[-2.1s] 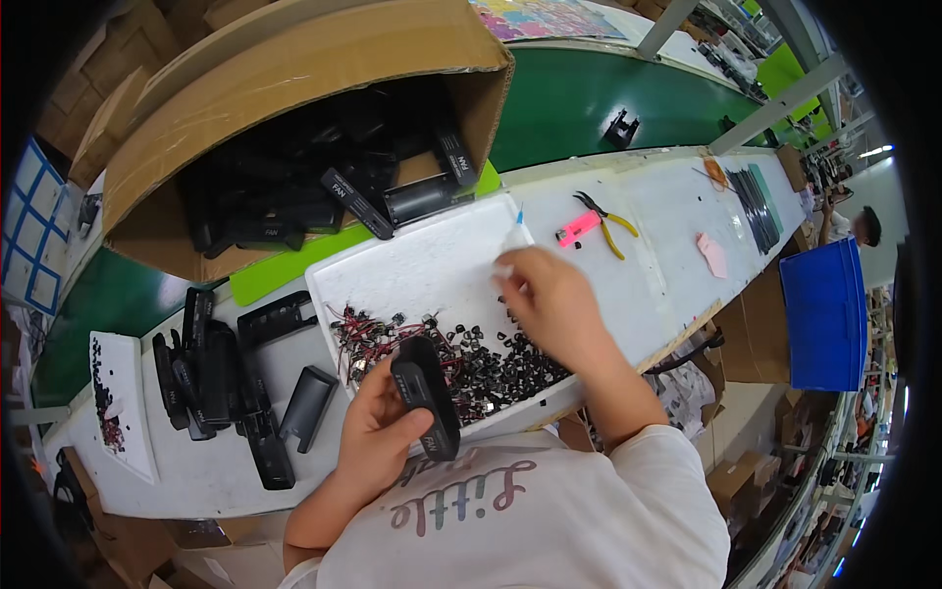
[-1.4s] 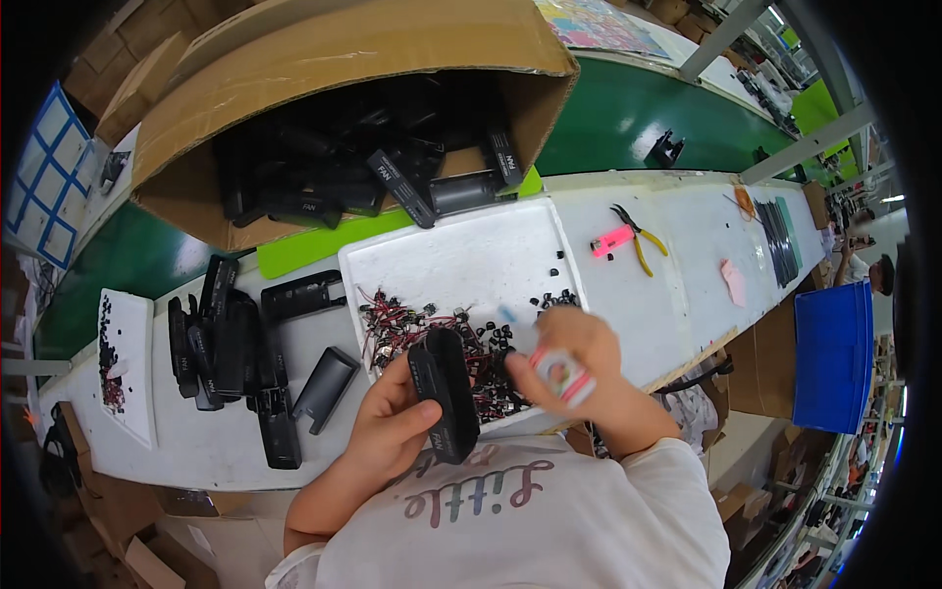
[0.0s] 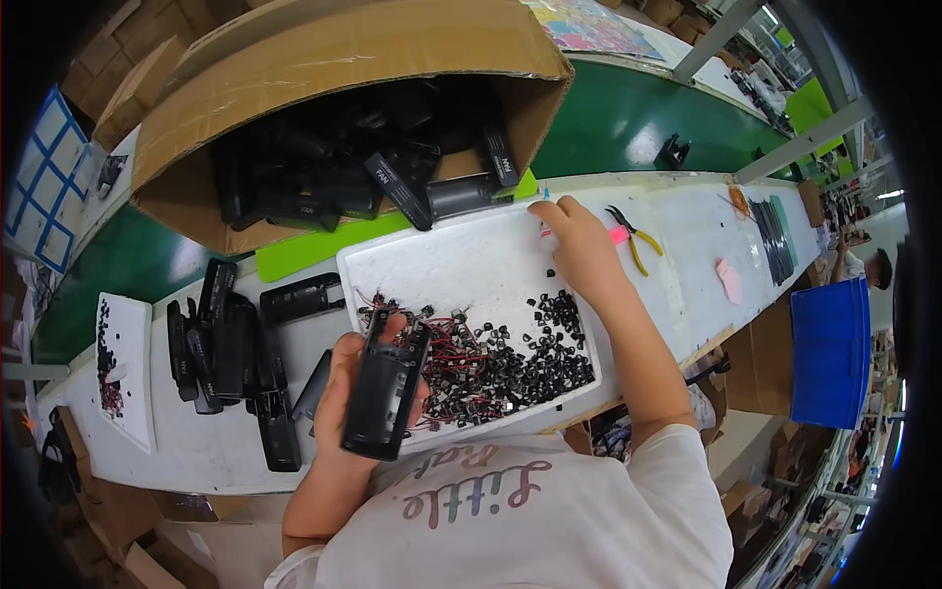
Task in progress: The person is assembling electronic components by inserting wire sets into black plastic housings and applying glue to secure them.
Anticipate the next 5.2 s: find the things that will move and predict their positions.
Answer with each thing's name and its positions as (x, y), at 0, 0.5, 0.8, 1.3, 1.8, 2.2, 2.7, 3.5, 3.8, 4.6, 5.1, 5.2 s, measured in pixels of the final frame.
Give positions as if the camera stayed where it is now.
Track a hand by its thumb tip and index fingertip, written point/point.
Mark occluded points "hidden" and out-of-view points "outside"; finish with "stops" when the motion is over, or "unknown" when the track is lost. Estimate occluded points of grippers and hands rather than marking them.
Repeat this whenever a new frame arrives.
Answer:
glue bottle with blue tip: (548, 231) (520, 226) (520, 226) (520, 226) (520, 226) (530, 213) (579, 339) (573, 363) (543, 253) stops
black plastic housing: (384, 386) (357, 381) (389, 386) (414, 396) (428, 413) (407, 382) (406, 387) (381, 389) (323, 372) (382, 354) (421, 338) (422, 334)
small wired component: hidden hidden hidden hidden hidden hidden hidden hidden hidden (473, 335) (455, 363) (460, 364)
left hand: (323, 376)/(356, 327) (358, 475)/(367, 316) (405, 432)/(413, 345) (450, 428)/(433, 358) (468, 432)/(447, 365) (410, 407)/(423, 358) (418, 413)/(423, 361) (415, 416)/(393, 348) (362, 389)/(310, 324) (377, 383)/(377, 347) (451, 377)/(447, 359) (449, 373)/(445, 359)
right hand: (557, 237)/(539, 214) (492, 334)/(494, 325) (492, 327)/(499, 320) (466, 386)/(462, 369) (469, 379)/(483, 364) (524, 255)/(511, 239) (523, 343)/(541, 316) (525, 348)/(532, 319) (567, 259)/(544, 236) (486, 336)/(493, 332) (460, 384)/(468, 382) (467, 390)/(474, 388)

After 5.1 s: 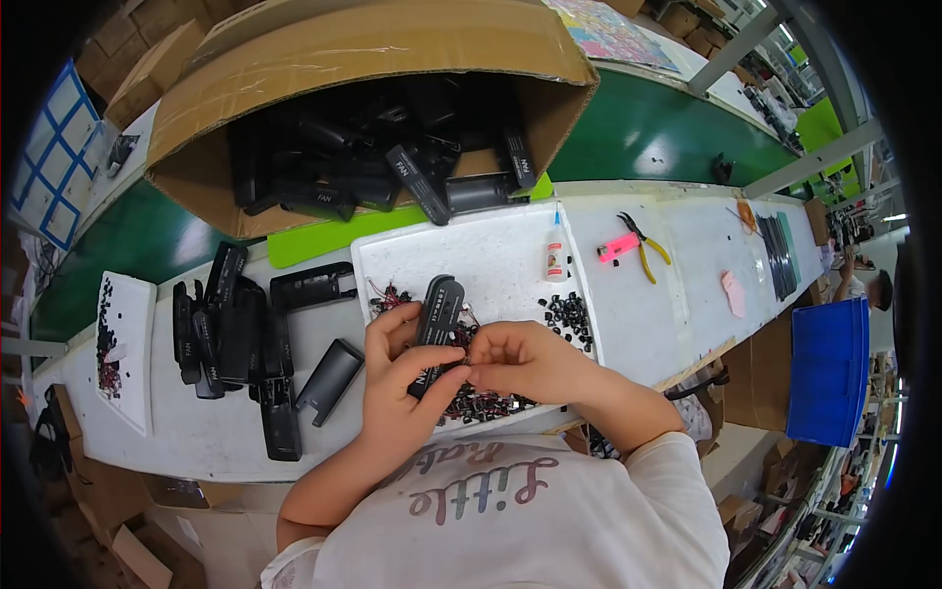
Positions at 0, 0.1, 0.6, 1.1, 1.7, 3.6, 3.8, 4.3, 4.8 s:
black plastic housing: (434, 331) (436, 327) (443, 324) (451, 337) (461, 362) (577, 189) (575, 159) (592, 155) (592, 155)
black plastic housing: (330, 380) (330, 380) (330, 380) (330, 380) (330, 380) (336, 373) (343, 368) (382, 374) (417, 361)
small wired component: (467, 358) (472, 360) (475, 376) (464, 375) (469, 337) hidden hidden hidden hidden
left hand: (462, 372)/(459, 353) (460, 368)/(458, 354) (470, 379)/(461, 354) (452, 380)/(454, 361) (416, 357)/(434, 324) (348, 401)/(321, 347) (345, 404)/(323, 344) (364, 387)/(356, 332) (379, 358)/(429, 340)
right hand: (470, 379)/(479, 378) (477, 386)/(483, 384) (480, 387)/(488, 387) (476, 392)/(479, 384) (486, 352)/(486, 343) (599, 218)/(599, 214) (586, 181)/(584, 177) (510, 336)/(505, 325) (493, 330)/(491, 323)

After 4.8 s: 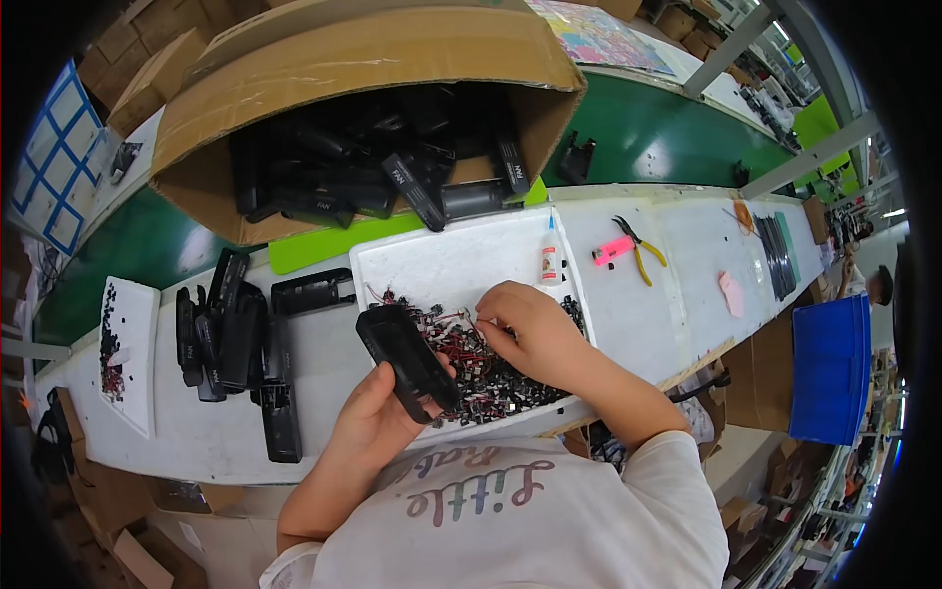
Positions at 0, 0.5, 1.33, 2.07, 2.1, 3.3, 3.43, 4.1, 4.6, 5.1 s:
glue bottle with blue tip: (551, 255) (551, 255) (551, 255) (551, 255) (551, 255) (567, 310) (566, 389) (529, 420) (555, 229) (547, 243)
black plastic housing: (408, 362) (414, 369) (387, 351) (405, 420) (408, 423) (406, 370) (404, 372) (409, 377) (375, 391) (386, 361)
left hand: (374, 362)/(423, 344) (392, 383)/(437, 346) (378, 382)/(411, 332) (460, 431)/(418, 368) (463, 432)/(421, 370) (421, 401)/(435, 375) (423, 409)/(432, 377) (428, 419)/(428, 367) (415, 415)/(373, 338) (331, 371)/(355, 326)
right hand: (487, 334)/(485, 327) (476, 359)/(472, 346) outside/(479, 588) (453, 383)/(457, 371) (454, 384)/(457, 373) (539, 307)/(552, 295) (519, 406)/(533, 370) (486, 452)/(493, 405) (559, 244)/(541, 218) (487, 331)/(491, 321)

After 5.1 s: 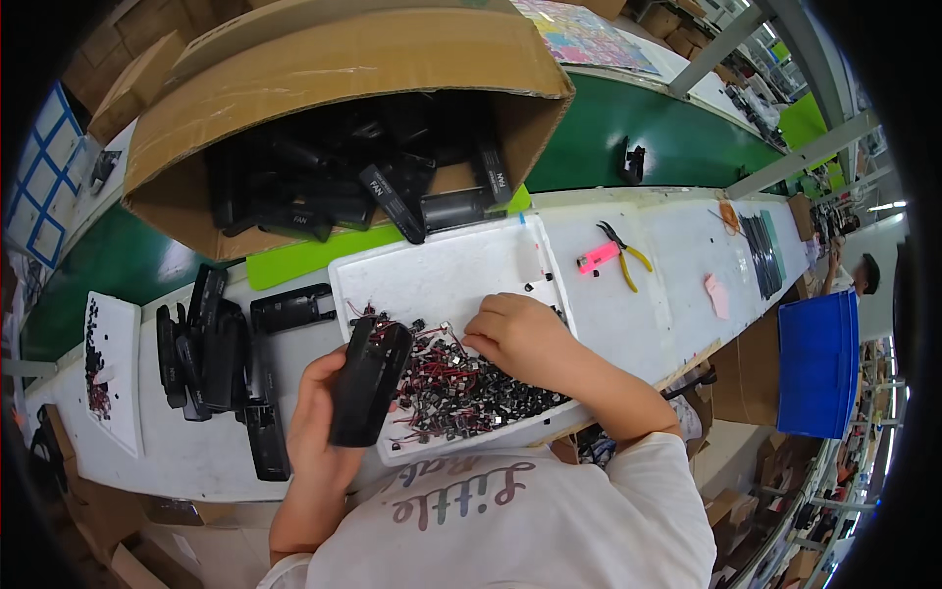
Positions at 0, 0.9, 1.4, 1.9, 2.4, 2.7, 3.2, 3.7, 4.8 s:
glue bottle with blue tip: (527, 255) (527, 255) (527, 255) (527, 255) (527, 255) (527, 255) (527, 255) (542, 257) (518, 433)
black plastic housing: (369, 381) (403, 390) (428, 410) (418, 410) (432, 409) (433, 404) (428, 414) (423, 415) (430, 418)
left hand: (315, 392)/(338, 344) (390, 407)/(395, 347) (427, 432)/(420, 363) (404, 425)/(423, 362) (443, 445)/(415, 369) (450, 446)/(417, 375) (433, 443)/(416, 368) (413, 430)/(421, 366) (425, 443)/(424, 367)
right hand: (472, 343)/(476, 333) (492, 353)/(493, 343) (460, 377)/(460, 367) (461, 377)/(454, 364) (449, 398)/(448, 384) (440, 400)/(444, 387) (512, 300)/(509, 292) (547, 271)/(540, 253) (467, 456)/(478, 405)

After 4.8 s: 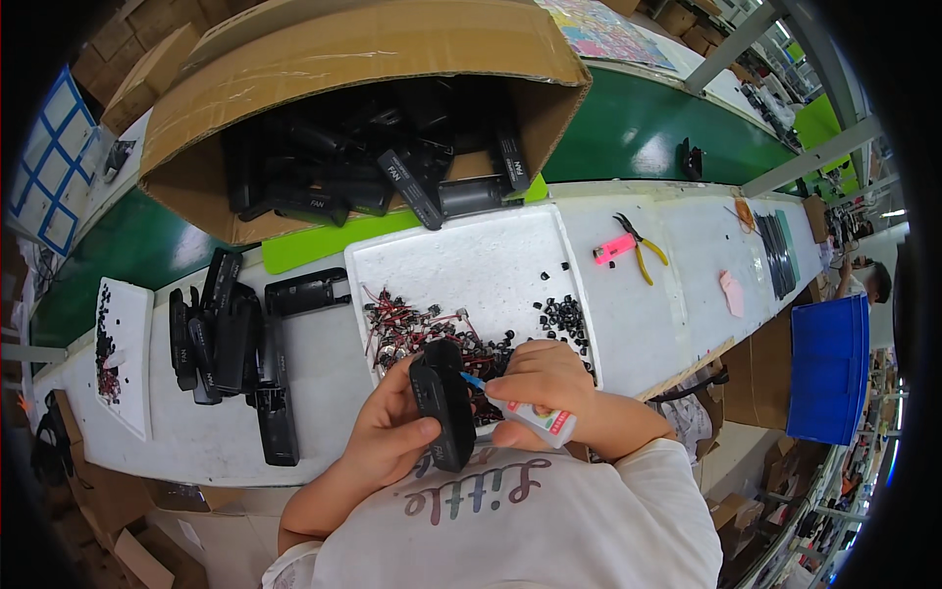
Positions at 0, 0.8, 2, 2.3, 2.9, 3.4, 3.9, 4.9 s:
glue bottle with blue tip: (533, 414) (552, 254) (542, 249) stops
black plastic housing: (443, 403) (352, 382) (380, 407) (408, 412) (411, 406) (411, 404) (421, 408) (583, 153)
small wired component: hidden hidden (466, 336) (450, 348) (425, 352) (423, 360) hidden hidden
left hand: (437, 428)/(438, 352) (320, 377)/(363, 342) (383, 381)/(413, 340) (392, 382)/(430, 359) (395, 380)/(435, 364) (402, 379)/(438, 362) (397, 362)/(439, 350) (317, 315)/(306, 265)
right hand: (479, 442)/(492, 390) (572, 257)/(546, 233) (472, 344)/(471, 333) (461, 359)/(463, 348) (446, 366)/(443, 355) (440, 366)/(440, 358) (463, 369)/(443, 347) (585, 173)/(585, 167)

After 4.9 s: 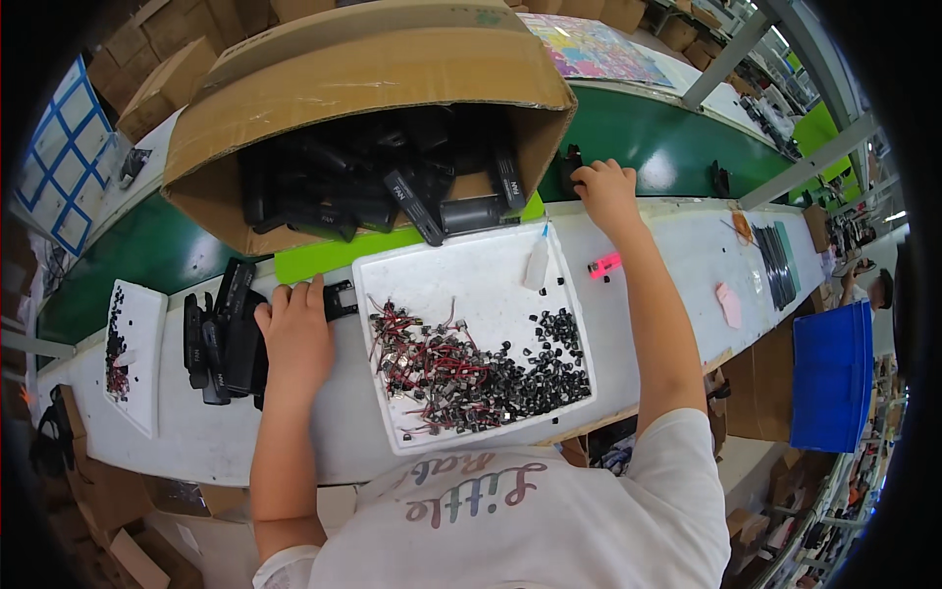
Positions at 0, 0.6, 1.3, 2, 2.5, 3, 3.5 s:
black plastic housing: (324, 302) (363, 356) (430, 388) (420, 390) (429, 389) (443, 394) (447, 393)
left hand: (322, 326)/(313, 278) (377, 346)/(375, 326) (390, 356)/(432, 347) (384, 363)/(424, 350) (402, 380)/(424, 349) (444, 409)/(428, 354) (464, 430)/(435, 365)
right hand: (577, 190)/(577, 185) (468, 334)/(463, 322) (505, 349)/(504, 344) (518, 355)/(516, 349) (514, 353)/(522, 349) (498, 351)/(503, 345) (461, 388)/(466, 377)

